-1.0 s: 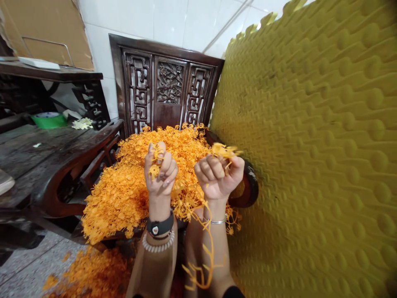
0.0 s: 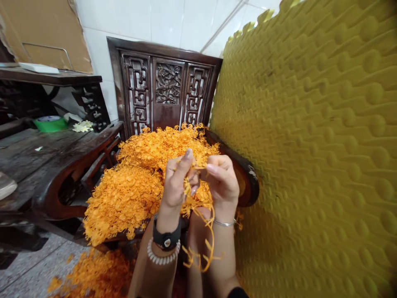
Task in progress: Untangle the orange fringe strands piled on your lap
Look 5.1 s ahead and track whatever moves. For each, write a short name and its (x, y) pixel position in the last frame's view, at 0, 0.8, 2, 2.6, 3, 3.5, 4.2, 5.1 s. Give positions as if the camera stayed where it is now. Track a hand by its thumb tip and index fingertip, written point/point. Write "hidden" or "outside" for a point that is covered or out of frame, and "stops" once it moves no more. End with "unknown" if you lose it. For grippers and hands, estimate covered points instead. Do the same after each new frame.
orange branching fringe strand: (205, 195) (201, 198) (217, 180) (197, 180) (197, 180) (193, 170) (202, 171) (177, 175)
handful of small orange fringe pieces: (187, 182) (175, 164) (112, 165) hidden hidden hidden hidden hidden
left hand: (188, 152)/(188, 176) (187, 158)/(192, 151) (100, 158)/(111, 153) (128, 170)/(125, 168) (128, 167)/(118, 160) (145, 210)/(156, 161) (171, 152)/(186, 164) (149, 144)/(163, 149)
right hand: (205, 164)/(218, 180) (202, 147)/(208, 171) (250, 139)/(241, 148) (219, 134)/(211, 144) (216, 135)/(208, 143) (215, 139)/(209, 133) (231, 143)/(216, 139) (181, 168)/(178, 174)

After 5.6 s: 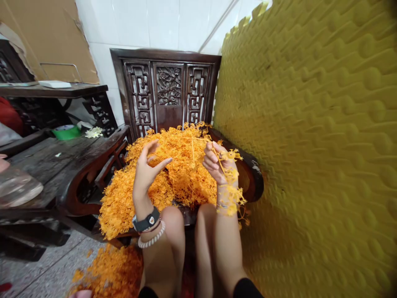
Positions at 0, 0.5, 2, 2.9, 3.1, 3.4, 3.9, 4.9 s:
orange branching fringe strand: (223, 170) (228, 168) (192, 192) (190, 194) (191, 193) (193, 194) (200, 195) (198, 187)
left hand: (169, 157)/(159, 141) (190, 153)/(187, 135) (195, 174)/(196, 160) (180, 153)/(182, 170) (183, 154)/(187, 168) (187, 161)/(190, 170) (202, 180)/(197, 191) (194, 160)/(191, 159)
right hand: (213, 143)/(210, 151) (210, 141)/(209, 149) (189, 151)/(185, 154) (182, 154)/(192, 170) (189, 150)/(193, 168) (192, 150)/(196, 172) (205, 149)/(209, 174) (200, 161)/(212, 182)

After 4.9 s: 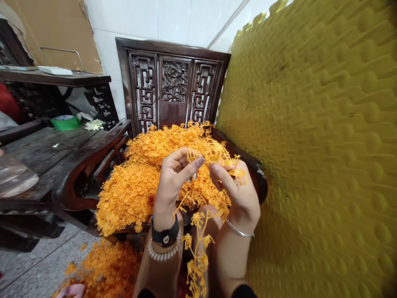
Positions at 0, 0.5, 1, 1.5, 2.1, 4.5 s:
orange branching fringe strand: (206, 190) (200, 190) (204, 189) (195, 185) (201, 188) (205, 191)
left hand: (202, 161)/(199, 160) (178, 151)/(184, 155) (178, 146)/(185, 150) (191, 155)/(189, 165) (195, 152)/(195, 166) (190, 170)/(192, 194)
right hand: (209, 162)/(221, 186) (197, 157)/(209, 176) (194, 163)/(201, 178) (192, 158)/(194, 157) (205, 148)/(212, 168) (217, 187)/(223, 199)

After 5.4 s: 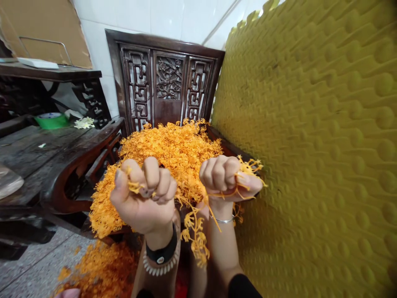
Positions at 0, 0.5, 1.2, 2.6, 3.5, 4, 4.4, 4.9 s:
orange branching fringe strand: (214, 195) (206, 193) (197, 192) (192, 187) (194, 197) (187, 194) (186, 196) (191, 200)
handful of small orange fringe pieces: (136, 186) (151, 195) (174, 178) (174, 170) (170, 170) (168, 169) (163, 169) (148, 163)
left hand: (120, 165)/(141, 188) (150, 175)/(153, 190) (202, 175)/(189, 182) (194, 159)/(191, 165) (189, 156)/(188, 170) (175, 149)/(182, 170) (165, 148)/(174, 161) (141, 140)/(151, 162)

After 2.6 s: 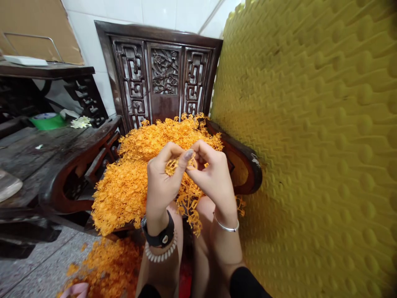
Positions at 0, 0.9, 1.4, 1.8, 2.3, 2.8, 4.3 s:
orange branching fringe strand: (191, 184) (192, 194) (186, 191) (184, 193) (189, 198) (188, 208) (202, 180)
handful of small orange fringe pieces: (171, 167) (167, 167) (165, 166) (160, 167) (145, 161) (76, 173) hidden
left hand: (191, 154)/(188, 161) (187, 151)/(186, 166) (171, 145)/(180, 166) (161, 144)/(172, 158) (136, 138)/(147, 159) (63, 165)/(79, 164) (187, 208)/(202, 176)
right hand: (187, 160)/(194, 163) (190, 152)/(191, 164) (197, 143)/(189, 148) (207, 139)/(197, 146) (216, 132)/(204, 139) (223, 132)/(214, 134) (270, 134)/(258, 131)

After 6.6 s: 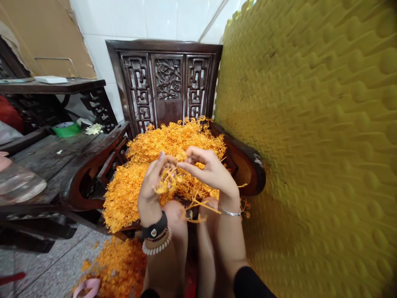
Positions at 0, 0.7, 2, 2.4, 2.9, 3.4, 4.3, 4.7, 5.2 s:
orange branching fringe strand: (180, 180) (189, 157) (203, 150) (215, 148) (235, 144) (269, 149) (212, 162) (201, 151) (199, 149)
left hand: (162, 155)/(177, 158) (185, 155)/(186, 157) (206, 151)/(205, 162) (207, 149)/(195, 166) (215, 147)/(215, 166) (214, 148)/(221, 176) (222, 168)/(215, 173) (200, 147)/(202, 161) (198, 152)/(194, 166)
right hand: (180, 168)/(187, 166) (197, 137)/(189, 143) (208, 140)/(217, 159) (219, 136)/(224, 160) (243, 137)/(232, 164) (281, 138)/(264, 167) (219, 161)/(219, 182) (212, 153)/(206, 170) (205, 148)/(207, 155)

